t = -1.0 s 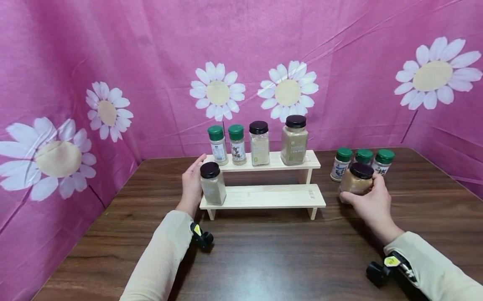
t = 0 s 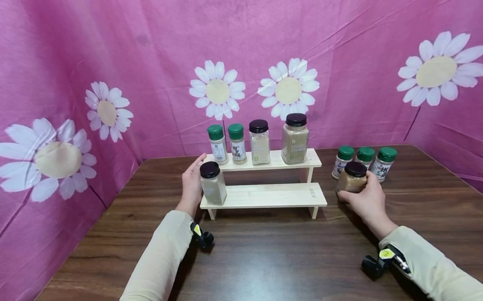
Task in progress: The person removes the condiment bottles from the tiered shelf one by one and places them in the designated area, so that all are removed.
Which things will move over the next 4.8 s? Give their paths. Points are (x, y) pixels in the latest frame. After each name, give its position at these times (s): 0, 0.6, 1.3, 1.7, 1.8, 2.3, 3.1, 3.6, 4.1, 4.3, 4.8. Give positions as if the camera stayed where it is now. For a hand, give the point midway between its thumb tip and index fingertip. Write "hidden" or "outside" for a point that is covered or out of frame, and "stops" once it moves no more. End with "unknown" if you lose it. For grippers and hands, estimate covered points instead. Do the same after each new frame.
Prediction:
right hand: (360, 183) (362, 168) (332, 152) (301, 160) (292, 164) (254, 180) (221, 183) (214, 182) stops

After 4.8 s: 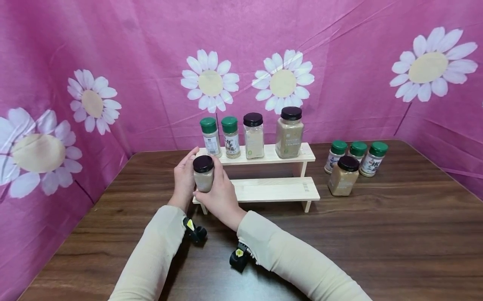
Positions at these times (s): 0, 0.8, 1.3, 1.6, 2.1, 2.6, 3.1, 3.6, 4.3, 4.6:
black-lidded jar of grey-beige powder: (204, 175) (210, 175) (220, 173) (231, 172) (249, 171) (272, 169) (299, 164) (331, 167) (373, 169) (389, 165)
right hand: (205, 174) (210, 174) (221, 172) (232, 172) (249, 170) (271, 168) (300, 162) (331, 164) (374, 169) (388, 165)

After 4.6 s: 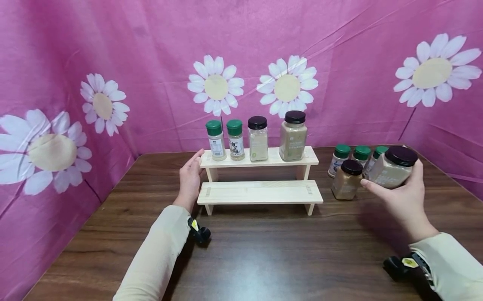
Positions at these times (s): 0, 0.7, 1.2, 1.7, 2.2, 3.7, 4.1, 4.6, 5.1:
black-lidded jar of grey-beige powder: (392, 168) (387, 173) (378, 177) (374, 177) stops
right hand: (391, 168) (387, 175) (381, 179) (376, 180) (373, 180) (319, 141) (305, 140) (298, 139) (296, 139)

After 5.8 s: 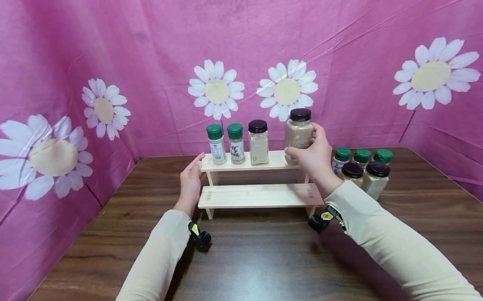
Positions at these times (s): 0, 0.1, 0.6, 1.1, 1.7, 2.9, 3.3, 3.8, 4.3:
large black-lidded jar of olive-brown powder: (299, 135) (301, 134) (318, 124) (361, 120) (405, 135) (421, 170) (408, 174) (402, 177) (400, 177)
right hand: (304, 135) (306, 134) (324, 124) (363, 123) (408, 137) (426, 170) (410, 175) (402, 181) (400, 183)

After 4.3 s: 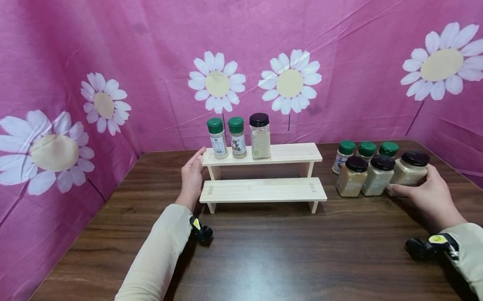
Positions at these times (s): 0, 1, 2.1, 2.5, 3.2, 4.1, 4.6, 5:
right hand: (407, 178) (430, 138) (337, 110) (310, 115) (276, 130) (264, 136) stops

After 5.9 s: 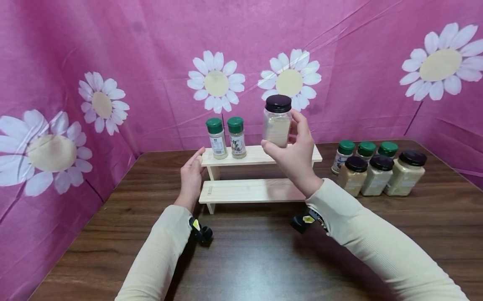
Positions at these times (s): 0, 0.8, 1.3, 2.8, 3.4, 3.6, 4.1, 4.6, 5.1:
black-lidded jar of cream powder: (277, 123) (329, 146) (357, 170) (368, 200) (365, 208) stops
right hand: (281, 125) (331, 147) (362, 172) (377, 204) (392, 163) (378, 150) (323, 135) (283, 130) (259, 133)

